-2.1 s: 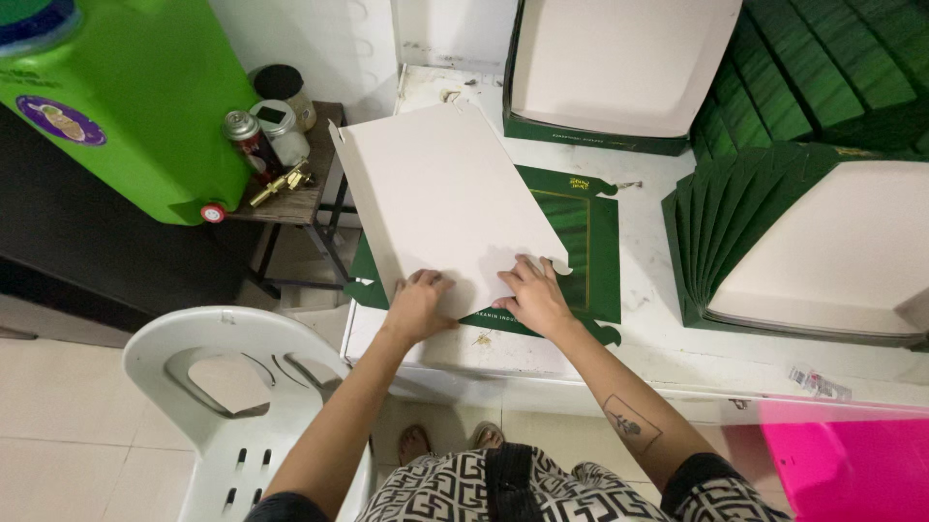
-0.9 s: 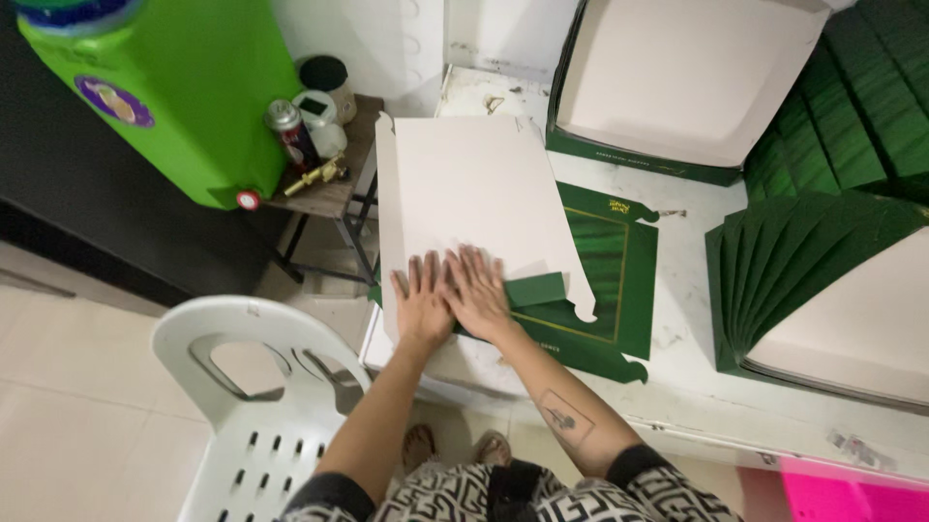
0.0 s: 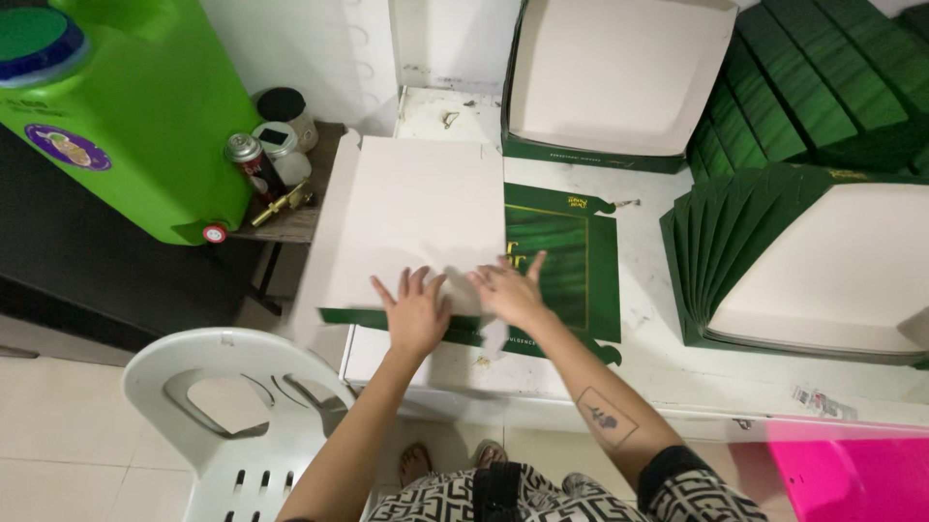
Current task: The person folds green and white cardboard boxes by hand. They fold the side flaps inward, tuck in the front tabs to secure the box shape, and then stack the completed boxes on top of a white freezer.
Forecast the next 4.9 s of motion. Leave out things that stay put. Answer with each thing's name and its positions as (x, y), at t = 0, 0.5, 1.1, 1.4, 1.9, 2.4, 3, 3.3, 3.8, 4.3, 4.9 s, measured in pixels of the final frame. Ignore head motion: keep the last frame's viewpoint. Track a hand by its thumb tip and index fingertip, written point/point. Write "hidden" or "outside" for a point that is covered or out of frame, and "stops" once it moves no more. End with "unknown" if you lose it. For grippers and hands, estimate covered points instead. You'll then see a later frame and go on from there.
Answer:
green and white cardboard box: (414, 232) (380, 238) (427, 248) (426, 240) (446, 246) (477, 245) (478, 234) (477, 235) (477, 237) (481, 231) (445, 214)
left hand: (446, 302)/(440, 275) (449, 349)/(413, 282) (414, 352)/(419, 314) (391, 326)/(415, 302) (377, 330)/(386, 306) (421, 313)/(405, 308) (432, 283)/(407, 250) (428, 283)/(408, 250) (431, 279)/(409, 245) (432, 284)/(411, 239) (459, 316)/(448, 277)
right hand: (469, 275)/(478, 269) (448, 296)/(445, 281) (486, 345)/(479, 295) (486, 327)/(480, 289) (495, 317)/(486, 310) (511, 322)/(515, 313) (505, 277)/(510, 264) (451, 273)/(459, 246) (499, 269)/(513, 245) (576, 283)/(583, 268) (480, 324)/(480, 312)

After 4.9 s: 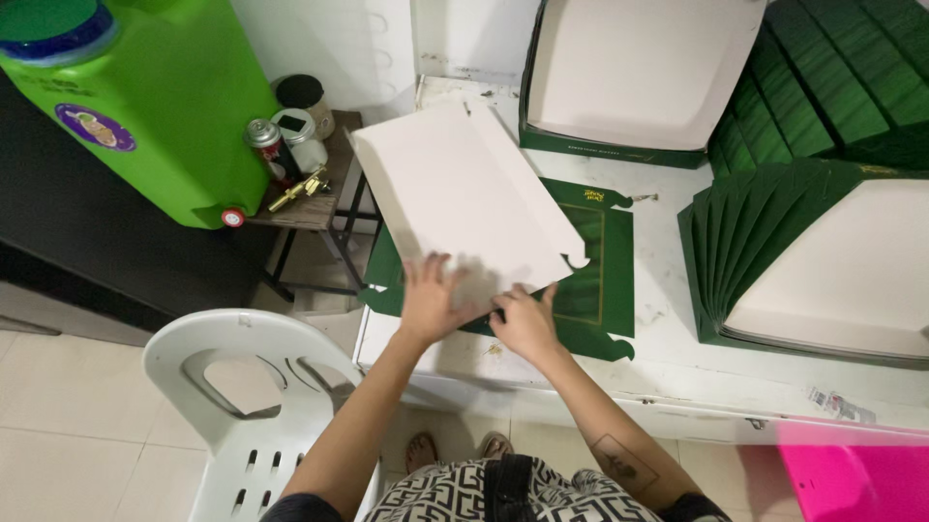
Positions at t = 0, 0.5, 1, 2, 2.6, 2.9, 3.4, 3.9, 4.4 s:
left hand: (474, 308)/(464, 270) (450, 327)/(450, 296) (446, 320)/(446, 311) (455, 288)/(448, 255) (459, 286)/(459, 259) (438, 298)/(444, 283) (494, 317)/(497, 310) stops
right hand: (495, 317)/(495, 305) (509, 307)/(508, 280) (506, 305)/(502, 293) (429, 272)/(425, 236) (570, 263)/(555, 240) (564, 322)/(553, 298) (543, 325)/(541, 310) (533, 307)/(547, 308) (520, 309)/(533, 310)

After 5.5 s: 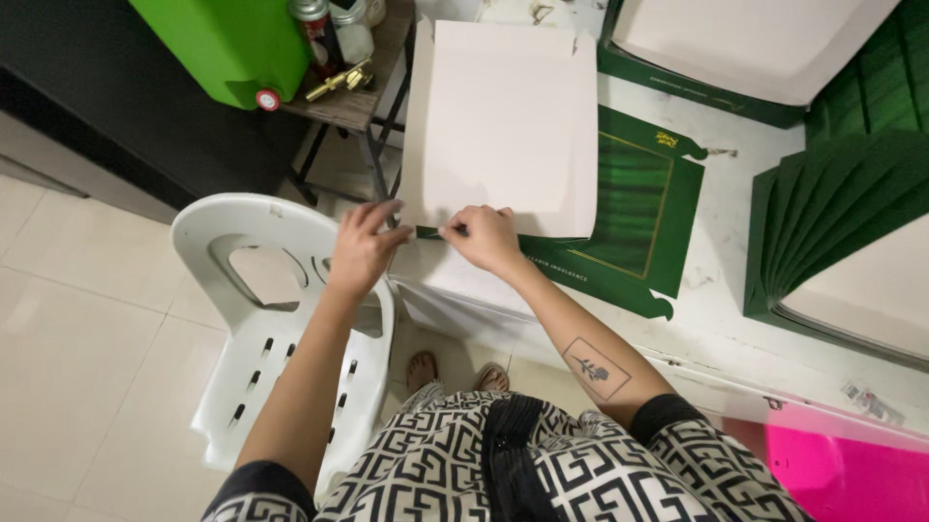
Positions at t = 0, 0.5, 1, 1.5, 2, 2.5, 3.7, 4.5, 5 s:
green and white cardboard box: (502, 133) (499, 134) (504, 132) (479, 153) (470, 137) (471, 131) (493, 146) (517, 160) (520, 162)
left hand: (404, 241)/(408, 229) (415, 236)/(417, 235) (431, 245)/(438, 229) (436, 236)/(438, 219) (447, 239)/(464, 234) (466, 210)/(465, 200) (476, 209)/(472, 197) (534, 253)/(550, 248) (539, 266)/(550, 260)
right hand: (439, 232)/(451, 236) (447, 227)/(459, 221) (457, 219)/(460, 209) (543, 217)/(550, 199) (569, 224)/(568, 182) (530, 230)/(537, 229) (537, 247)/(551, 244) (613, 291)/(612, 263) (592, 268)/(607, 274)

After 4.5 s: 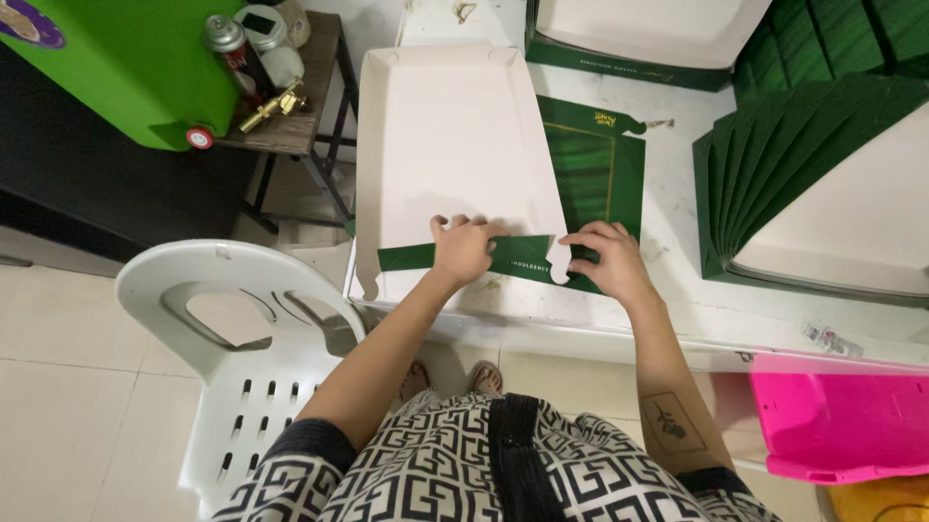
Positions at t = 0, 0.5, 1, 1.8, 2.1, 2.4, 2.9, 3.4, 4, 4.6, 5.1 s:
green and white cardboard box: (456, 157) (459, 157) (456, 157) (444, 148) (438, 148) (436, 150) (439, 151) (452, 148) (485, 129) (515, 154) (539, 166)
left hand: (488, 245)/(504, 238) (496, 258)/(507, 250) (494, 258)/(506, 253) (333, 266)/(362, 249) (353, 275)/(350, 258) (358, 264)/(350, 261) (371, 261)/(369, 259) (382, 246)/(376, 239) (398, 224)/(398, 220) (389, 216)/(387, 206) (395, 196)/(384, 186)
right hand: (570, 270)/(564, 244) (547, 252)/(561, 255) (531, 256)/(547, 258) (491, 229)/(493, 225) (404, 257)/(418, 260) (405, 245)/(421, 254) (404, 249)/(425, 258) (433, 266)/(434, 253) (564, 215)/(553, 212) (610, 240)/(602, 231) (620, 273)/(622, 267)

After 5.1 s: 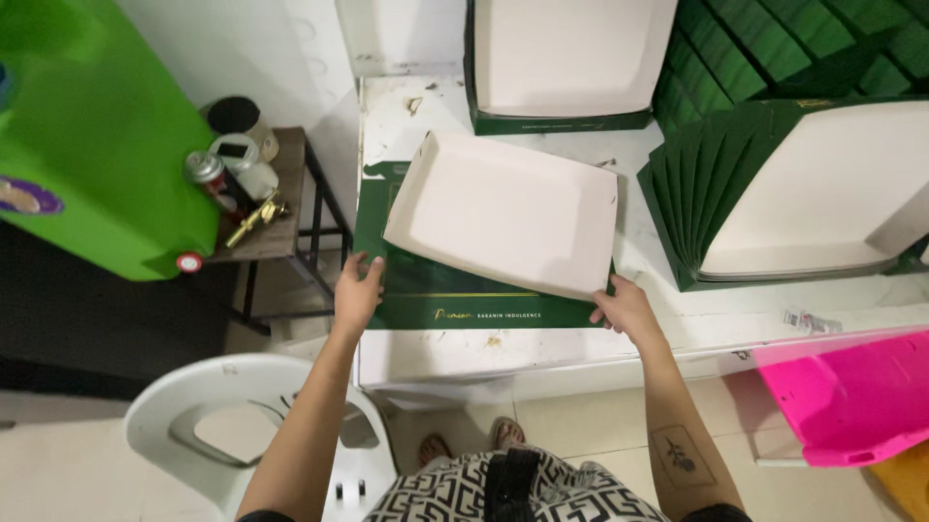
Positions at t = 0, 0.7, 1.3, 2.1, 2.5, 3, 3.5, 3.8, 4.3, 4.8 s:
green and white cardboard box: (504, 213) (563, 72) outside outside outside outside (578, 10) (576, 13) stops
green and white flat cardboard box sheet: (457, 286) (457, 286) (457, 286) (457, 286) (457, 286) (457, 286) (457, 286) (457, 286) (457, 286) (520, 116)
left hand: (379, 263)/(367, 256) (422, 174)/(417, 152) (478, 91)/(474, 74) (473, 76)/(467, 72) (468, 74)/(462, 72) (464, 73)/(459, 74) (470, 95)/(467, 92) (470, 96)/(465, 94) (454, 126)/(447, 105) (358, 255)/(339, 246)
right hand: (597, 293)/(598, 288) (669, 174)/(666, 162) (700, 79)/(714, 66) (638, 105)/(637, 107) (659, 99)/(659, 101) (645, 101)/(651, 98) (645, 102)/(651, 103) (642, 107)/(651, 105) (593, 144)/(612, 127) (591, 255)/(606, 241)

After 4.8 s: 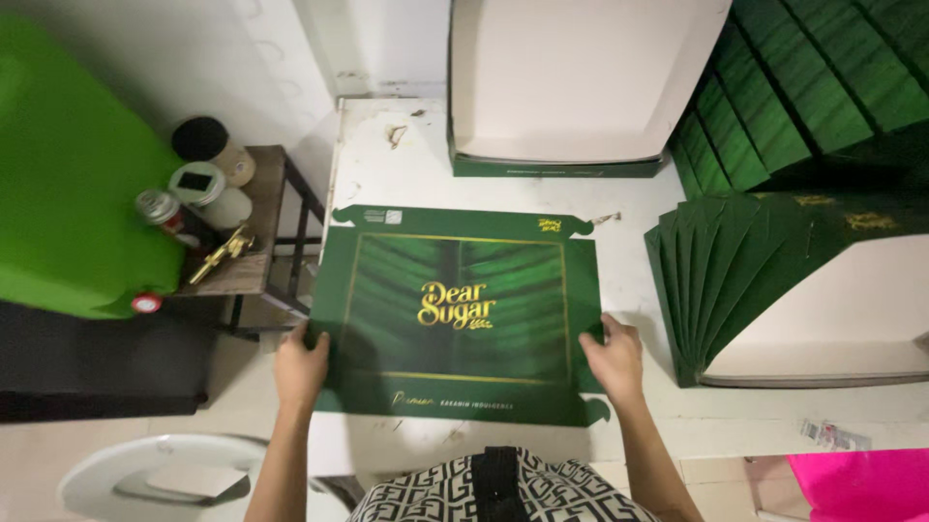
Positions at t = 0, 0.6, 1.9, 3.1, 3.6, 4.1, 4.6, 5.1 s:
green and white flat cardboard box sheet: (457, 307) (459, 312) outside (470, 305) (462, 291) (463, 284) stops
left hand: (325, 335)/(307, 320) (357, 357)/(330, 322) (80, 334)/(58, 317) (393, 398)/(378, 371) (384, 353)/(388, 351) (397, 341)/(395, 336) (437, 329)/(425, 293) (402, 316)/(389, 286)
right hand: (586, 337)/(606, 317) (609, 307)/(618, 297) (408, 278)/(409, 254) (614, 294)/(621, 269) (536, 358)/(538, 328) (513, 344)/(518, 345) (485, 324)/(492, 290) (455, 323)/(469, 285)

